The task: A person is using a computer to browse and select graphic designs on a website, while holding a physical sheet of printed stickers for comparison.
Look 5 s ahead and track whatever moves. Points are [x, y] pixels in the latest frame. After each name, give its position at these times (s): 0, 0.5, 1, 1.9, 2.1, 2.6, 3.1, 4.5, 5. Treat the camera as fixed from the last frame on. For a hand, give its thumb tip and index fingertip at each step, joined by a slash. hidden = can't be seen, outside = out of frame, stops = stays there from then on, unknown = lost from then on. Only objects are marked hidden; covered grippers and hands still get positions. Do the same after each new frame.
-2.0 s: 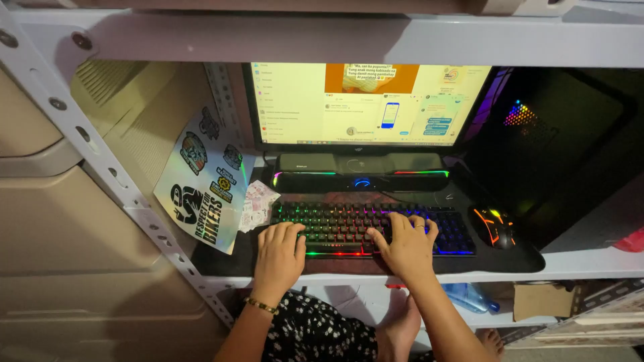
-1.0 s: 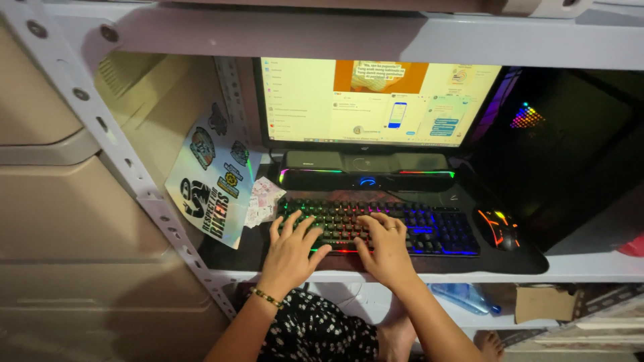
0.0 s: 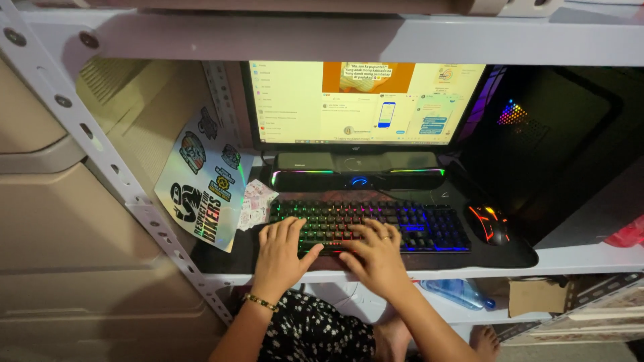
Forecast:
right hand: [339, 256]/[343, 246] [343, 245]/[356, 218] [329, 266]/[327, 249] [332, 249]/[346, 216] [332, 248]/[346, 217] [345, 243]/[361, 210] [369, 228]/[391, 208] [349, 244]/[350, 234] [337, 253]/[342, 245]

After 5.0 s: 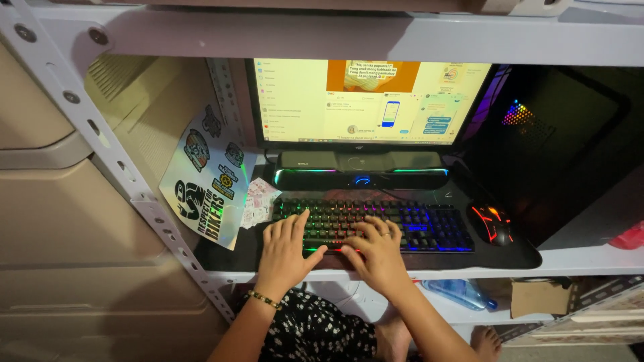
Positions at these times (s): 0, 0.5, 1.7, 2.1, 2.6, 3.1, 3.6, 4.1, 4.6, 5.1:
right hand: [341, 251]/[345, 243] [339, 256]/[348, 230] [347, 242]/[358, 217] [328, 253]/[328, 235] [338, 247]/[338, 242] [332, 254]/[328, 248] [344, 237]/[345, 220] [342, 249]/[342, 242] [351, 244]/[356, 233] [348, 238]/[360, 217]

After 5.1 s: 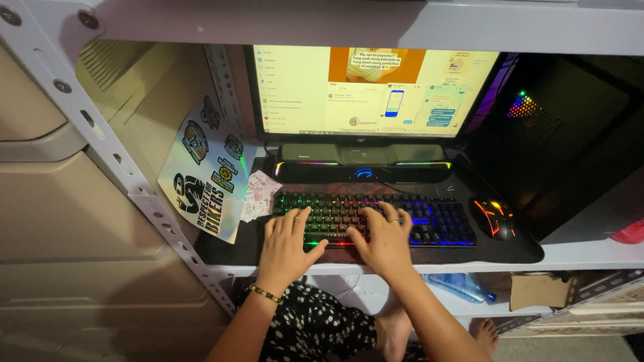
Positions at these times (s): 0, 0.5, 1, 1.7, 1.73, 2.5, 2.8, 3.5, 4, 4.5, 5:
left hand: [326, 241]/[307, 208] [324, 242]/[307, 207] [325, 242]/[308, 208] [325, 243]/[309, 210] [325, 243]/[309, 210] [326, 241]/[309, 213] [326, 240]/[309, 214] [326, 241]/[311, 213] [329, 247]/[322, 213] [325, 241]/[308, 207] [324, 241]/[306, 207]
right hand: [349, 231]/[361, 210] [336, 246]/[337, 233] [322, 254]/[333, 228] [335, 242]/[335, 238] [336, 242]/[336, 238] [366, 231]/[364, 230] [368, 229]/[366, 230] [335, 238]/[345, 210] [339, 242]/[343, 232] [343, 231]/[363, 209] [339, 245]/[337, 233]

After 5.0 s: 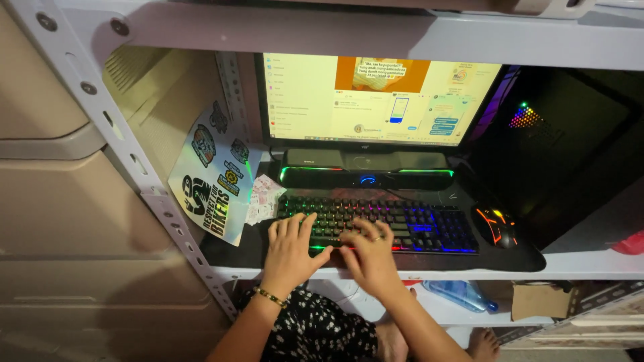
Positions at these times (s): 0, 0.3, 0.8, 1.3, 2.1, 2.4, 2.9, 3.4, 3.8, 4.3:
right hand: [344, 251]/[342, 238] [335, 249]/[347, 219] [324, 253]/[336, 226] [361, 251]/[365, 221] [338, 253]/[344, 228] [334, 253]/[345, 226] [332, 254]/[336, 239] [353, 248]/[356, 237] [355, 237]/[369, 218] [470, 223]/[481, 213]

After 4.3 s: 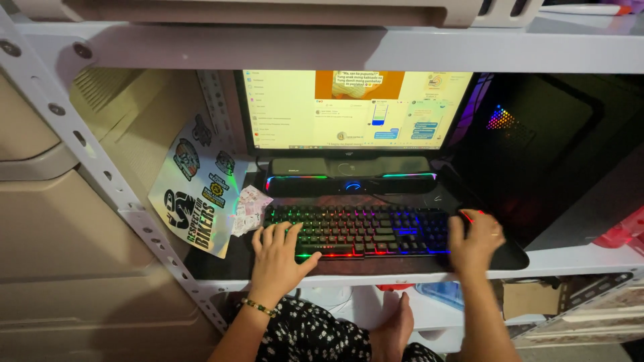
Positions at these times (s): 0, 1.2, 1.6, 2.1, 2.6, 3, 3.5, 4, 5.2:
left hand: [317, 254]/[298, 225] [305, 242]/[289, 219] stops
right hand: [454, 221]/[463, 211] [467, 220]/[477, 204] stops

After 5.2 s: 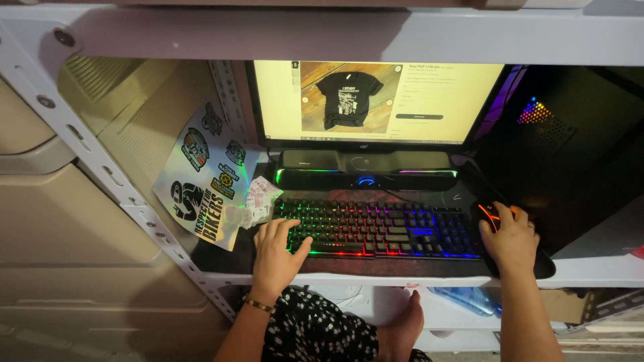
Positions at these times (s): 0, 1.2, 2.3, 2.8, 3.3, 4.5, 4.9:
left hand: [308, 241]/[298, 223] [307, 241]/[299, 223] [307, 241]/[299, 224] [307, 242]/[299, 224] [307, 242]/[299, 224] [296, 228]/[285, 206] [296, 229]/[285, 209]

